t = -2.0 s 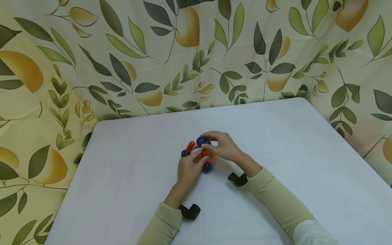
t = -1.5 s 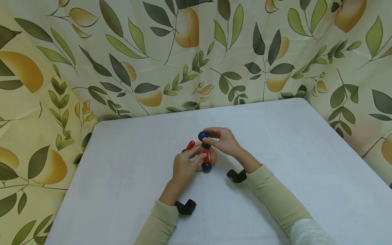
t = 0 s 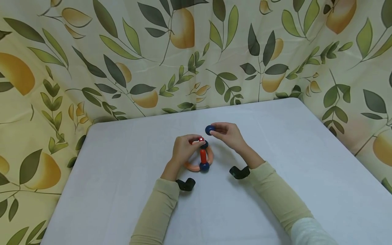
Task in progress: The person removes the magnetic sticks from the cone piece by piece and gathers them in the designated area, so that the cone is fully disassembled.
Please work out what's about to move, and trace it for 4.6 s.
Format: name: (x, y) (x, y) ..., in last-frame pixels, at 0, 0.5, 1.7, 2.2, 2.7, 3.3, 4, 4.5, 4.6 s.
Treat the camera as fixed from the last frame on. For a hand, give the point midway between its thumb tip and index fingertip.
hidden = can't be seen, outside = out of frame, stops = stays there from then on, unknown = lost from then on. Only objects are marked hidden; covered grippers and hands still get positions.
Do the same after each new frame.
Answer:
blue magnetic ball: (209, 130) (222, 131) (228, 135) stops
red magnetic stick: (203, 157) (203, 157) (203, 157) (203, 157) (206, 152) (206, 152) (221, 146) (229, 150) (230, 150)
left hand: (210, 140) (210, 140) (200, 149) (212, 167) (216, 162) stops
right hand: (217, 130) (229, 130) (236, 130) (222, 141) (213, 153) (213, 151) (229, 145) (236, 149) (238, 149)

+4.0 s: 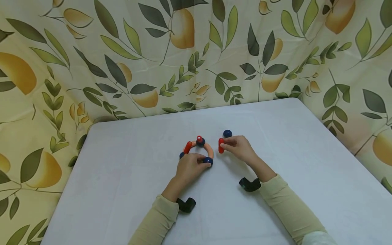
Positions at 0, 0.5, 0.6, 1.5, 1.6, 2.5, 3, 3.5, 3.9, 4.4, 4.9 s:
red magnetic stick: (221, 146) (229, 150) (230, 150) stops
red magnetic stick: (187, 148) (187, 148) (187, 148) (187, 148) (187, 148) (187, 148) (187, 148) (187, 148) (188, 148) (188, 147) (199, 147)
left hand: (215, 161) (215, 161) (215, 161) (214, 160) (212, 159) (190, 150) (191, 153) stops
right hand: (228, 144) (236, 149) (237, 149) (238, 151) (239, 150) (213, 148) (200, 150) (196, 147) (196, 145) (197, 144) (207, 143)

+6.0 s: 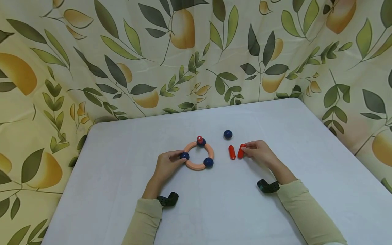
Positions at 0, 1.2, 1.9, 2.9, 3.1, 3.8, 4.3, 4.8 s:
red magnetic stick: (200, 140) (200, 140) (200, 140) (199, 141) (199, 142) (199, 140) (201, 138) (210, 139)
left hand: (192, 155) (193, 155) (193, 149) (209, 143) stops
right hand: (249, 147) (245, 148) (247, 139) (214, 139) (207, 141) (205, 140) (208, 136) (217, 136)

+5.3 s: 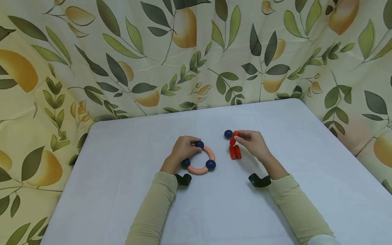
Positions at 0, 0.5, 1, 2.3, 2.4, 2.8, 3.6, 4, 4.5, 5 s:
red magnetic stick: (234, 138) (247, 147) (245, 151) stops
left hand: (208, 144) (208, 144) (208, 144) (209, 144) (209, 144) (213, 161) (213, 171) (212, 174) (216, 174) (210, 168)
right hand: (242, 135) (254, 144) (252, 147) (252, 144) (253, 143) (243, 146) (219, 164) (218, 165) (220, 162) (217, 166)

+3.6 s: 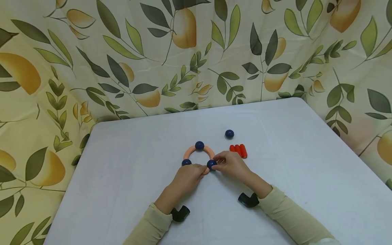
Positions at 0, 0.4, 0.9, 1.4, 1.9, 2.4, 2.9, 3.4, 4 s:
curved peach magnetic stick: (202, 171) (202, 171) (205, 176) (204, 176) (201, 176) (202, 177) (214, 174) (234, 160) (253, 150)
left hand: (214, 171) (212, 174) (216, 174) (211, 168) (198, 166) stops
right hand: (219, 164) (219, 164) (221, 162) (217, 166) (213, 176) (214, 178) (227, 175) (248, 163) (264, 153)

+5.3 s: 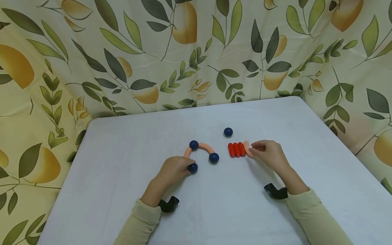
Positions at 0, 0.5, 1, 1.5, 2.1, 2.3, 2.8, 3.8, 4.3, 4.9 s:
blue magnetic ball: (193, 167) (197, 171) (199, 172) (202, 173) (216, 164) (227, 147) (239, 133) (237, 131) stops
blue magnetic ball: (214, 158) (214, 156) (214, 155) (212, 153) (211, 153) (211, 153) (211, 153) (211, 153) (212, 149) (211, 147)
blue magnetic ball: (194, 145) (192, 148) (190, 151) (188, 154) (187, 153) (187, 153) (187, 153) (187, 153) (188, 155) (189, 157)
curved peach magnetic stick: (187, 153) (187, 156) (188, 158) (186, 160) (187, 164) (187, 164) (187, 164) (188, 167) (192, 168) (196, 170)
curved peach magnetic stick: (206, 147) (205, 147) (203, 148) (200, 149) stops
left hand: (199, 168) (204, 171) (206, 174) (203, 173) (202, 173) (201, 175) (201, 175) (201, 169) (207, 171) (210, 170)
right hand: (256, 149) (220, 166) (205, 173) (206, 173) (221, 164) (234, 146) (246, 132) (244, 128) (230, 138) (210, 165)

